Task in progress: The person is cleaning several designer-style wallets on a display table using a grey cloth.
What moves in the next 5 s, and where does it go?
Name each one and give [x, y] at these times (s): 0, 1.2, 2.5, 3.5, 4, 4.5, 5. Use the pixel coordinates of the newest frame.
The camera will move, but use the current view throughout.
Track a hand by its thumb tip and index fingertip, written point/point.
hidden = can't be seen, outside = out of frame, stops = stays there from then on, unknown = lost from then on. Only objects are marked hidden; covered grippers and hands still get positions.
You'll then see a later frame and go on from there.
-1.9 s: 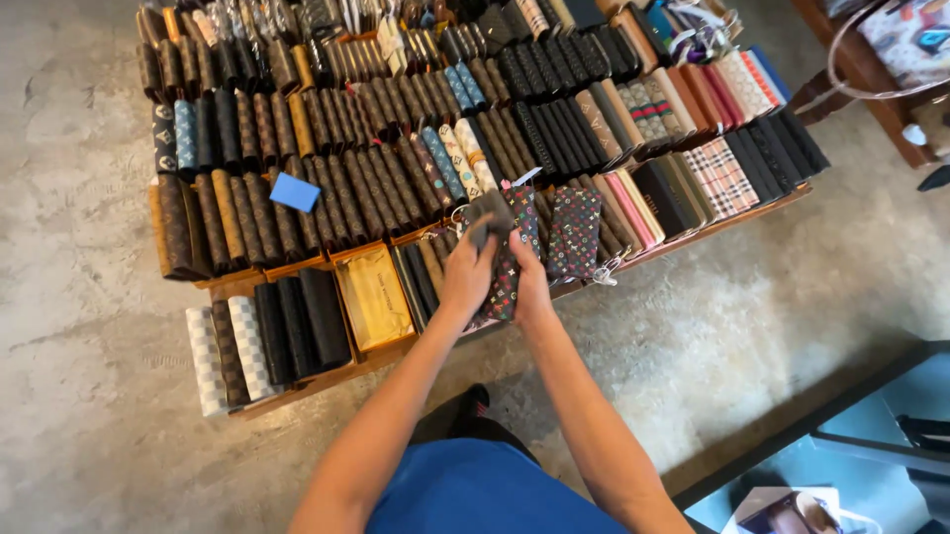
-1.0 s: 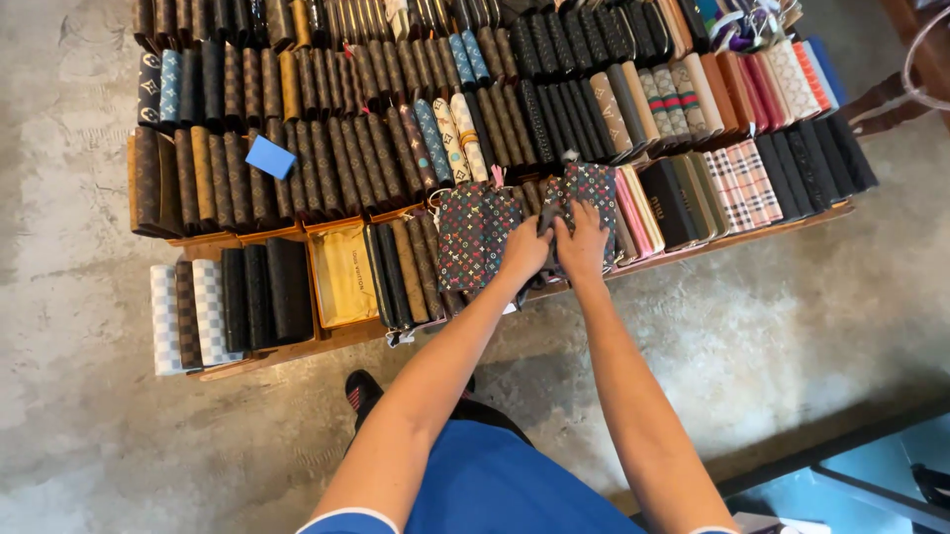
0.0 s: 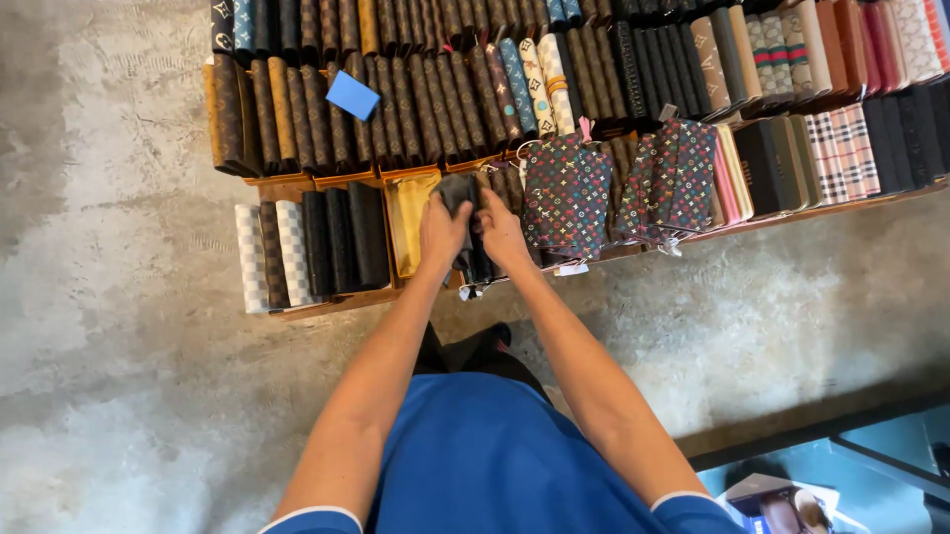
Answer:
grey cloth: [456, 193] [490, 220] [615, 206] [642, 143] [621, 218] [661, 177] [608, 209]
black embossed zip wallet: [478, 242] [485, 186] [605, 206] [607, 210] [629, 170] [632, 217] [607, 174]
left hand: [468, 204]/[442, 194] [469, 239]/[479, 203] [611, 258]/[616, 209] [620, 184]/[635, 150] [574, 255]/[617, 232] [638, 221]/[655, 188] [586, 240]/[602, 208]
right hand: [487, 217]/[485, 187] [515, 215]/[483, 195] [667, 208]/[592, 179] [655, 186]/[618, 184] [675, 178]/[630, 160] [685, 217]/[645, 199] [628, 186]/[621, 166]

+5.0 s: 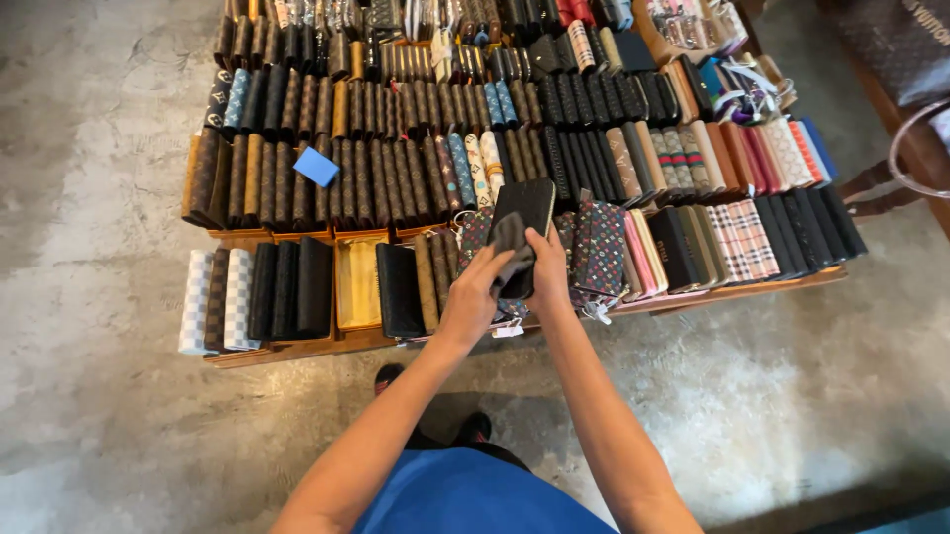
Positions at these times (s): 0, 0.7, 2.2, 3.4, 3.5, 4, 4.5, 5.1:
grey cloth: [511, 249] [417, 165] [450, 154] [490, 167] [507, 168] [565, 258] [507, 210] [503, 181]
black embossed zip wallet: [522, 225] [445, 179] [432, 168] stops
black leather zip wallet: [399, 289] [399, 289] [466, 246] [513, 250] [505, 263] [561, 214] [534, 224] [510, 249]
left hand: [494, 278]/[505, 248] [421, 164]/[420, 166] [461, 176]/[454, 163] [500, 191]/[490, 176] [497, 174]/[496, 171] [542, 279]/[561, 248] [510, 219]/[516, 228] [504, 214]/[498, 183]
right hand: [530, 231]/[526, 215] [425, 173]/[430, 151] [490, 234]/[458, 225] [544, 241]/[496, 253] [533, 252]/[484, 264] [605, 201]/[541, 205] [552, 216]/[542, 199] [521, 221]/[502, 221]

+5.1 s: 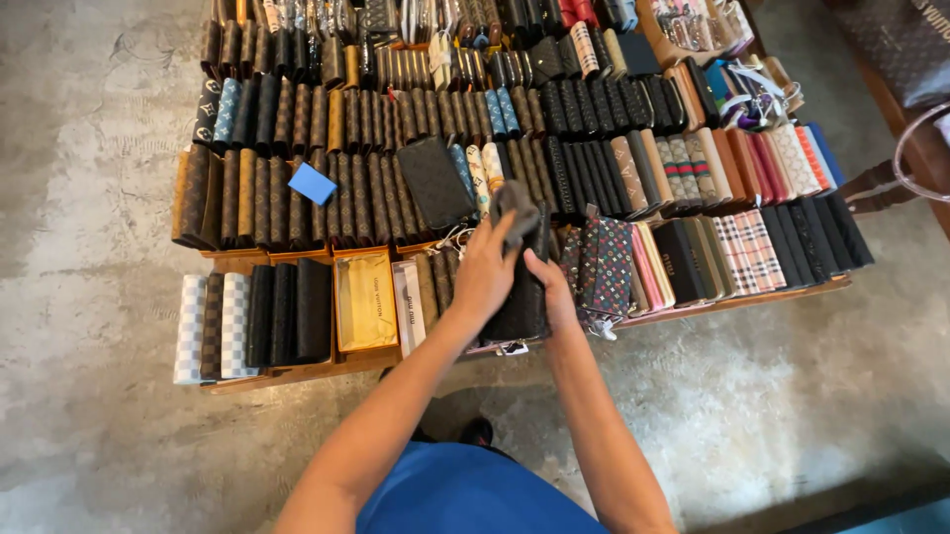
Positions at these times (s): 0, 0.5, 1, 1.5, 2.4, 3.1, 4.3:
grey cloth: [514, 212] [423, 180] [406, 179] [413, 269] [489, 228] [508, 270] [543, 313]
black leather zip wallet: [520, 279] [441, 225] [390, 149] [391, 163] stops
tan monogram wallet: [427, 292] [427, 292] [427, 292] [428, 293] [477, 321] [524, 284] [568, 278]
left hand: [515, 247]/[508, 214] [417, 219]/[424, 186] [398, 207]/[398, 178] [435, 291]/[402, 265] [489, 259]/[476, 229] [518, 308]/[502, 265] [536, 339]/[543, 325]
right hand: [532, 252]/[511, 249] [447, 189]/[442, 191] [422, 189]/[425, 169] [434, 271]/[441, 249] [515, 276]/[481, 265] [547, 262]/[509, 254] [585, 288]/[552, 286]

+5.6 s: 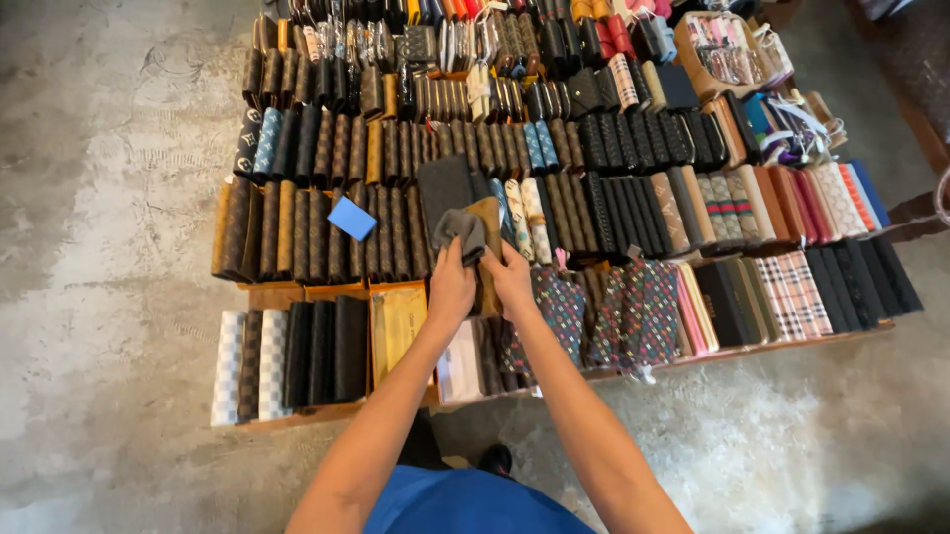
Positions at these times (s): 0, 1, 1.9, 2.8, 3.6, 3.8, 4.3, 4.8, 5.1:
grey cloth: [459, 233] [470, 226] [449, 311] [539, 330] [607, 298] [549, 316] [626, 313] [582, 308] [553, 239]
tan monogram wallet: [485, 249] [442, 190] [442, 198] stops
brown monogram wallet: [490, 356] [490, 356] [480, 368] [603, 329] [633, 363] [639, 338] [634, 371] [623, 319] [586, 290]
left hand: [464, 266]/[456, 236] [462, 254]/[466, 223] [459, 343]/[434, 325] [527, 365]/[550, 339] [629, 356]/[623, 316] [573, 343]/[575, 324] [633, 358]/[633, 322] [585, 351]/[589, 319] [561, 265]/[557, 244]
right hand: [484, 255]/[480, 241] [478, 248]/[482, 213] [502, 332]/[510, 297] [621, 309]/[575, 297] [651, 329]/[612, 311] [668, 324]/[644, 309] [665, 346]/[602, 323] [627, 308]/[610, 307] [582, 282]/[575, 269]

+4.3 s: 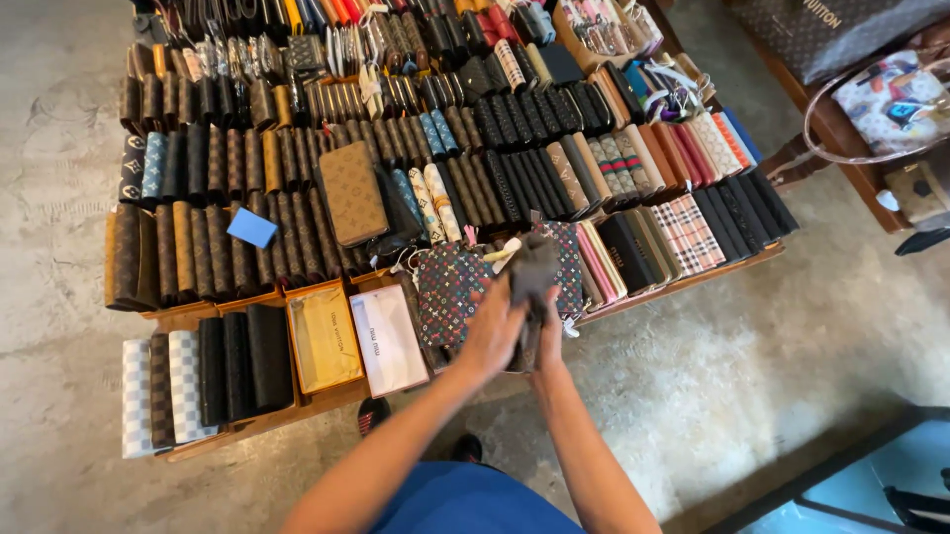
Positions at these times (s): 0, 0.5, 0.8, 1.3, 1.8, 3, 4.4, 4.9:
grey cloth: [533, 270] [499, 277] [467, 222] [439, 180] [461, 188] [452, 202] stops
tan monogram wallet: [352, 193] [352, 193] [352, 193] [352, 193] [346, 186] [360, 279] [373, 332] [376, 324]
brown monogram wallet: [527, 314] [524, 273] [484, 251] [435, 183] [370, 179] [361, 274] [381, 329] [385, 315]
left hand: [524, 302]/[520, 270] [492, 309]/[489, 278] [464, 236]/[456, 216] [436, 171]/[433, 162] [352, 182]/[337, 166] [374, 310]/[339, 270] [402, 362]/[365, 324] [382, 255]/[358, 235]
right hand: [555, 288]/[500, 279] [531, 264]/[517, 267] [484, 247]/[478, 238] [444, 171]/[442, 166] [384, 166]/[387, 164] [368, 272]/[368, 256] [396, 340]/[391, 309] [390, 248]/[392, 223]

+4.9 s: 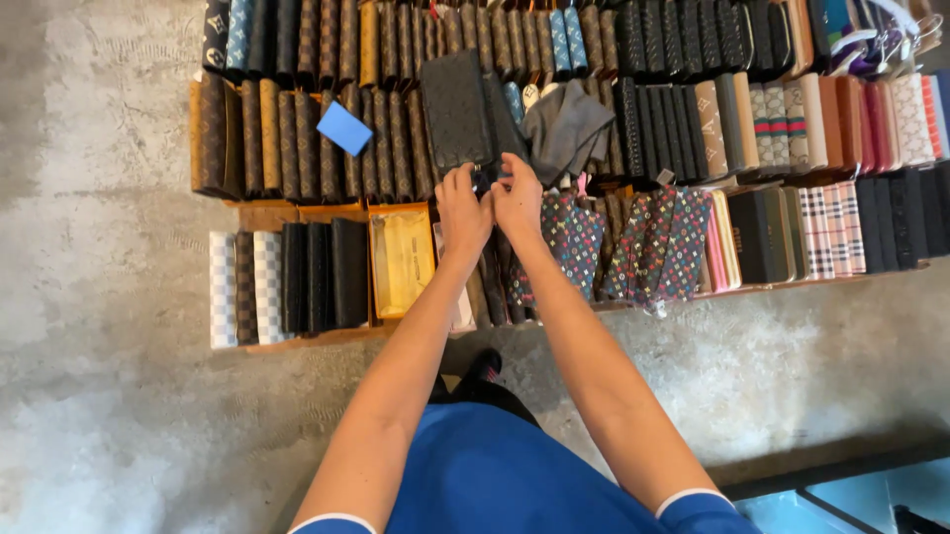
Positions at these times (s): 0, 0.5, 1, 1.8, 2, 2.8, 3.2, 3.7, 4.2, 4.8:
black embossed zip wallet: [503, 126] [502, 127] [480, 124] [435, 283] [450, 281] [458, 284] [460, 269] stops
black leather zip wallet: [456, 111] [460, 123] [453, 135] [413, 278] [427, 276] [435, 281] [442, 268] stops
left hand: [489, 194]/[469, 164] [488, 143]/[434, 93] [466, 179]/[427, 125] [436, 306]/[409, 284] [454, 307]/[418, 282] [449, 292]/[415, 272] [453, 281]/[421, 261] [458, 266]/[421, 244] [402, 328]/[403, 317] [465, 289]/[465, 276]
right hand: [496, 185]/[505, 155] [497, 161]/[521, 124] [477, 173]/[495, 123] [466, 318]/[457, 285] [482, 323]/[476, 282] [479, 323]/[462, 273] [476, 322]/[464, 267] [472, 311]/[466, 264] [415, 342]/[398, 307] [509, 322]/[514, 298]

